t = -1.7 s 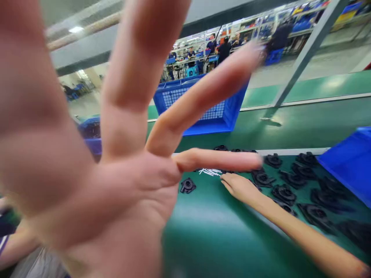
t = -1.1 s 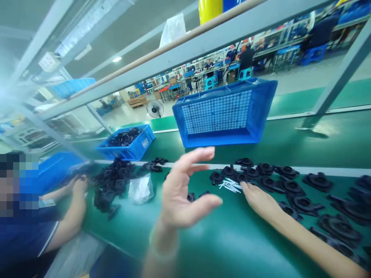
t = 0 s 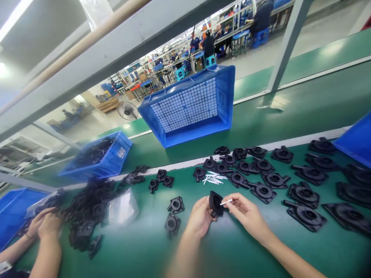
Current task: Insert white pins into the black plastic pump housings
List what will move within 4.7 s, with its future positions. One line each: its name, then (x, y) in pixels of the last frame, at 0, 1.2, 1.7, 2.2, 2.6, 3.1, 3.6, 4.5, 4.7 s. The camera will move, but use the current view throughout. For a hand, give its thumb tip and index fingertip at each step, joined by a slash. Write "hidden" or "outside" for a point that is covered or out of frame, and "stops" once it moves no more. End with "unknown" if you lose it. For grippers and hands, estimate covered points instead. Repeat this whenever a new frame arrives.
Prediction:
black plastic pump housing: (216, 204) (216, 205) (214, 206) (213, 207) (219, 206) (220, 206) (200, 195) (213, 203) (220, 206)
white pin: (227, 202) hidden hidden (226, 202) (226, 204) (228, 207) (207, 193) hidden hidden

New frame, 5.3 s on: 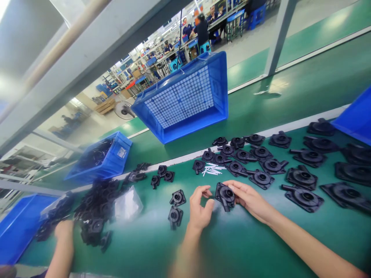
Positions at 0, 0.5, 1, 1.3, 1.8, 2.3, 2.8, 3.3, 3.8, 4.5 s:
black plastic pump housing: (225, 196) (225, 195) (221, 193) (222, 191) (220, 199) (221, 199) (221, 194) (272, 155) hidden hidden
left hand: (214, 197)/(212, 188) (205, 189)/(206, 187) (209, 190)/(210, 187) (219, 197)/(219, 192) (216, 200)/(221, 206) (216, 201)/(222, 207) (216, 197)/(219, 204) (220, 198)/(219, 195) unknown
right hand: (228, 185)/(221, 187) (227, 187)/(225, 188) (228, 185)/(224, 185) (230, 185)/(225, 184) (228, 192)/(223, 191) (229, 192)/(223, 192) (228, 187)/(224, 187) (284, 155)/(280, 155) (357, 133)/(349, 134) (224, 173)/(216, 166)

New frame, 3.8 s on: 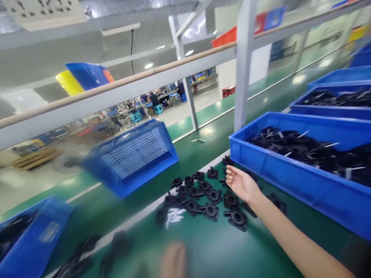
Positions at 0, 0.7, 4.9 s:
black plastic pump housing: outside outside (139, 271)
right hand: (231, 167)/(230, 167) (183, 216)/(176, 210) (192, 224)/(191, 216)

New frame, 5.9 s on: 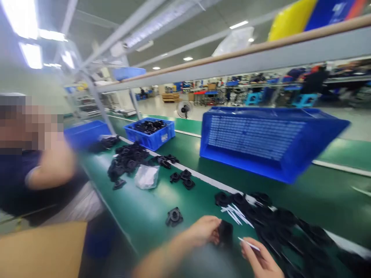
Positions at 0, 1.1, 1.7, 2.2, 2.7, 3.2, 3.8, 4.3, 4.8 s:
black plastic pump housing: (225, 233) (226, 238) (226, 238) (228, 240) (221, 231) (233, 247) (231, 241) (254, 250) (237, 246)
white pin: (249, 243) (236, 244) (236, 244) (237, 247) hidden hidden hidden hidden hidden
left hand: (224, 220)/(221, 228) (226, 224)/(222, 232) (227, 224)/(223, 232) (229, 226)/(225, 234) (224, 230)/(226, 230) (228, 237)/(235, 238) (229, 245)/(232, 231) (224, 228)/(225, 228) (224, 227)/(225, 229)
right hand: (242, 245)/(242, 243) (237, 247)/(230, 241) (237, 248)/(230, 240) (236, 249)/(230, 242) (244, 246)/(239, 237) (231, 248)/(230, 236) (237, 249)/(234, 236) (254, 252)/(251, 238) (241, 248)/(237, 237)

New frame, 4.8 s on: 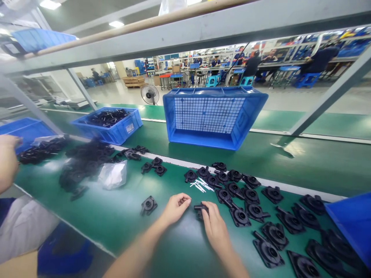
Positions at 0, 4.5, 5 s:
right hand: (204, 213)/(202, 205) outside unknown

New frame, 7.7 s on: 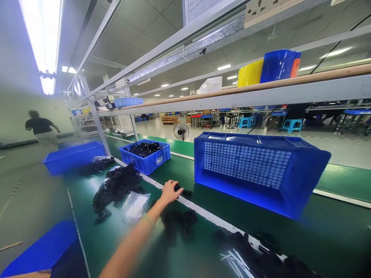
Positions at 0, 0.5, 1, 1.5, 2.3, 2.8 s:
black plastic pump housing: (177, 188) (189, 196) (196, 218) (174, 224) (180, 216) (180, 213)
black plastic pump housing: (186, 193) (198, 205) (213, 220) stops
left hand: (182, 190)/(179, 184) (194, 198)/(191, 193) (201, 225)/(203, 219) (179, 227)/(179, 219) (189, 223)/(183, 208) (180, 210)/(177, 206)

